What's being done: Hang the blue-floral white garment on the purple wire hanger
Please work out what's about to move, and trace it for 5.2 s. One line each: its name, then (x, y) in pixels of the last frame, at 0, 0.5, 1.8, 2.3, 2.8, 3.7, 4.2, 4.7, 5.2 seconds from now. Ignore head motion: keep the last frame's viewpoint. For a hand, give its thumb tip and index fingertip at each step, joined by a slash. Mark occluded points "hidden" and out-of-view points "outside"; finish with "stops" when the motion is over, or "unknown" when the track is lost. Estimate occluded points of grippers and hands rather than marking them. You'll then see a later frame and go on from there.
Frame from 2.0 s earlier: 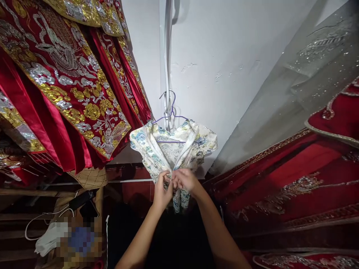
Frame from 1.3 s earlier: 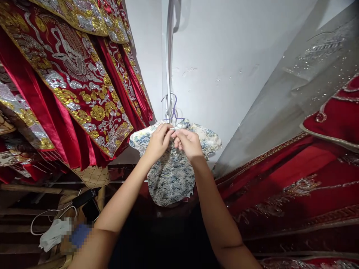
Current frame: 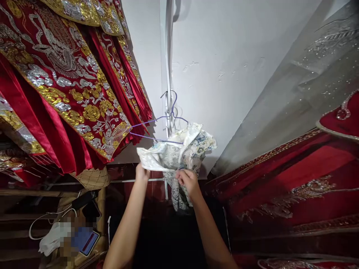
blue-floral white garment: (178, 158) (170, 193) (170, 166) (183, 169) (176, 168) (154, 203) (162, 167) (176, 162) (160, 154)
purple wire hanger: (167, 124) (167, 124) (182, 124) (175, 122) (170, 121) (158, 162) (155, 117) (163, 120) (163, 120)
left hand: (149, 158)/(150, 157) (173, 156)/(175, 158) (147, 133)/(153, 130) (145, 126)/(146, 126) (139, 130)/(138, 129) (155, 165)/(161, 158) (141, 132)/(132, 122) (155, 155)/(156, 160) (156, 169)/(157, 171)
right hand: (179, 171)/(179, 179) (171, 173)/(167, 170) (204, 155)/(202, 137) (211, 139)/(209, 138) unknown

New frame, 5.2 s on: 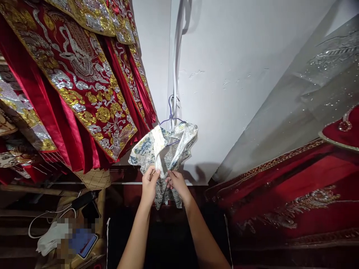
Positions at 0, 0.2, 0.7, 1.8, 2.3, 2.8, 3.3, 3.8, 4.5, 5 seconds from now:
blue-floral white garment: (164, 157) (161, 158) (167, 161) (166, 156) (172, 189) (168, 186) (165, 173) (178, 183) (186, 184) (166, 176)
purple wire hanger: (173, 123) (173, 123) (173, 123) (173, 123) (173, 123) (173, 123) (179, 128) stops
left hand: (160, 171)/(161, 173) (161, 177)/(161, 175) (170, 183)/(171, 186) (135, 158)/(136, 163) (172, 161)/(176, 159) (153, 180)/(148, 185) (141, 142)/(143, 144) (137, 151)/(131, 146) (164, 185)/(166, 180) (132, 142)/(136, 132)
right hand: (167, 170)/(167, 176) (169, 174)/(170, 180) (174, 145)/(174, 152) (172, 167)/(172, 176) (167, 181)/(164, 172) (182, 148)/(176, 144) (195, 153)/(186, 150) (189, 156)/(183, 153) (194, 156)/(187, 153) (192, 153)/(188, 155)

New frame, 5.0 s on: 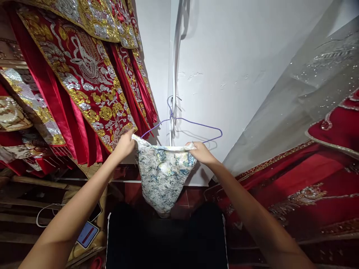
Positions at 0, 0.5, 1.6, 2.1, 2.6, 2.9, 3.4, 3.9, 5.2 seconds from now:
blue-floral white garment: (163, 172) (167, 166) (176, 172) (173, 162) (174, 157) (179, 160) (163, 162) (158, 183) (170, 154)
purple wire hanger: (177, 129) (176, 126) (179, 124) (172, 120) (172, 121) (172, 119) (143, 132) (153, 156) (177, 123)
left hand: (133, 139)/(137, 131) (153, 128)/(158, 125) (153, 132)/(157, 130) (143, 132)/(144, 136) (137, 141)/(136, 139) (149, 149)/(147, 145) (154, 130)/(155, 131) (154, 154)/(158, 152) (160, 171)/(161, 172)
right hand: (189, 151)/(186, 153) (204, 148)/(211, 126) (211, 149)/(202, 144) (207, 130)/(203, 134) (215, 133)/(210, 131) (221, 123)/(217, 123) (166, 192)/(156, 185) (186, 162)/(187, 167) (168, 173)/(166, 181)

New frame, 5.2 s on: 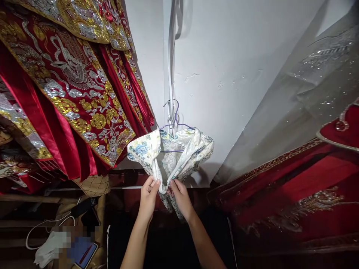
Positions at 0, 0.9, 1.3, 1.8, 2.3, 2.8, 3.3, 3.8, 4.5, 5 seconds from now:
blue-floral white garment: (170, 161) (167, 165) (177, 162) (183, 169) (163, 163) (175, 198) (167, 185) (166, 178) (181, 173) (180, 172)
purple wire hanger: (176, 131) (176, 131) (176, 131) (176, 131) (176, 131) (176, 131) (176, 131) (190, 134) (182, 130) (175, 128)
left hand: (161, 181)/(162, 181) (162, 188)/(162, 185) (179, 191)/(179, 196) (178, 143)/(179, 140) (125, 149)/(127, 157) (176, 167)/(178, 167) (150, 188)/(148, 187) (144, 155)/(143, 158) (152, 137)/(154, 140) (148, 140)/(148, 137)
right hand: (169, 181)/(168, 190) (172, 188)/(174, 196) (183, 152)/(181, 156) (182, 143)/(179, 147) (176, 170)/(178, 177) (177, 172)/(169, 171) (179, 145)/(175, 142) (196, 157)/(193, 155) (222, 144)/(220, 138) (219, 138)/(205, 142)

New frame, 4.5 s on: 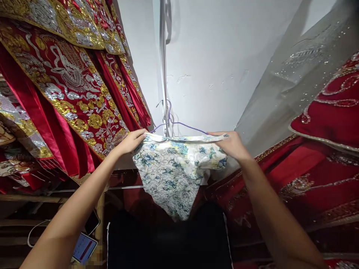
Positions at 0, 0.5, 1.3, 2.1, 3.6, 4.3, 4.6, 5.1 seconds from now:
blue-floral white garment: (174, 169) (173, 168) (155, 206) (171, 169) (164, 166) (162, 159) (171, 171) (169, 184)
purple wire hanger: (173, 128) (167, 126) (157, 170) (165, 129) (153, 127) stops
left hand: (147, 136)/(149, 139) (143, 138)/(143, 136) (156, 181)/(159, 182) (155, 153)/(154, 152) (167, 168)/(167, 160) (127, 158)/(129, 162) (155, 161)/(158, 162) (160, 179)/(163, 184)
right hand: (212, 140)/(210, 135) (208, 135)/(197, 140) (181, 175)/(178, 164) (205, 133)/(199, 138) (164, 133)/(163, 139) (164, 170)/(165, 179) (175, 173)/(173, 176) (171, 156)/(165, 153)

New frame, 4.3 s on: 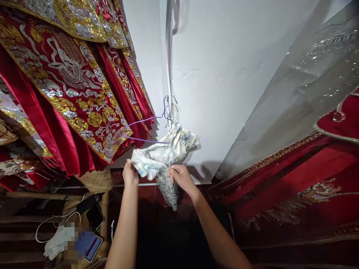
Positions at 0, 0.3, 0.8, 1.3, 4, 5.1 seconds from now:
blue-floral white garment: (167, 158) (177, 172) (175, 186) (165, 179) (175, 191) (179, 164)
purple wire hanger: (157, 126) (157, 126) (157, 126) (157, 126) (149, 145) (172, 123)
left hand: (131, 157)/(133, 162) (160, 161)/(163, 162) (166, 180)/(168, 185) (136, 167)/(136, 170) (152, 148)/(149, 148) (158, 146)/(152, 143)
right hand: (169, 170)/(170, 179) (180, 174)/(178, 177) (177, 156)/(171, 153) (190, 150)/(182, 145) (187, 175)/(175, 162) (207, 131)/(199, 132)

